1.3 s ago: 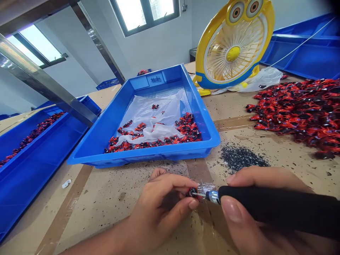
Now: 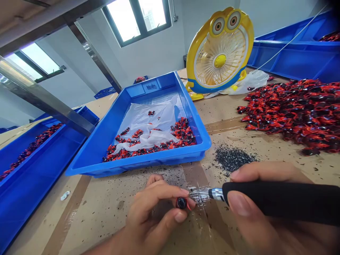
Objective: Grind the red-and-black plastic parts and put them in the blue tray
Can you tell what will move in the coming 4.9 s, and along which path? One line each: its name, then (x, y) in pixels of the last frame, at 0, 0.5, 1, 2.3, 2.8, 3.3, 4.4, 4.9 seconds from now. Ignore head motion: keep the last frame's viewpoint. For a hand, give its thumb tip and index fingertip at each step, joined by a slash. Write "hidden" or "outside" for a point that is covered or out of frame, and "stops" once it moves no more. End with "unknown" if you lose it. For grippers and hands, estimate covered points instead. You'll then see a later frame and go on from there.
small red-and-black plastic part: (182, 203) (184, 203) (185, 202) (183, 208) (183, 203) (185, 212) (163, 185) (164, 189)
black handheld rotary grinder: (269, 199) (268, 201) (266, 200) (265, 200) (264, 201) (264, 200) (284, 205) (280, 206)
left hand: (188, 216)/(190, 199) (187, 216)/(191, 198) (188, 210)/(192, 198) (187, 221)/(192, 201) (187, 214)/(192, 197) (191, 226)/(194, 205) (158, 188)/(166, 178) (157, 191)/(168, 182)
right hand: (210, 193)/(228, 180) (221, 187)/(231, 185) (205, 183)/(227, 171) (217, 187)/(227, 185) (205, 183)/(228, 174) (221, 184)/(228, 184) (231, 192)/(240, 189) unknown

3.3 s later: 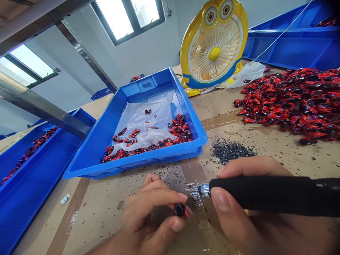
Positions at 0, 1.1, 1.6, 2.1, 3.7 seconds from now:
small red-and-black plastic part: (180, 210) (158, 184) (160, 188) (168, 188) (151, 105)
black handheld rotary grinder: (257, 193) (277, 198) (273, 199) (269, 200) (314, 128)
left hand: (186, 223)/(190, 202) (152, 187)/(161, 176) (152, 189)/(164, 180) (162, 190)/(171, 183) (156, 102)/(153, 100)
right hand: (214, 179)/(222, 179) (224, 187)/(233, 184) unknown

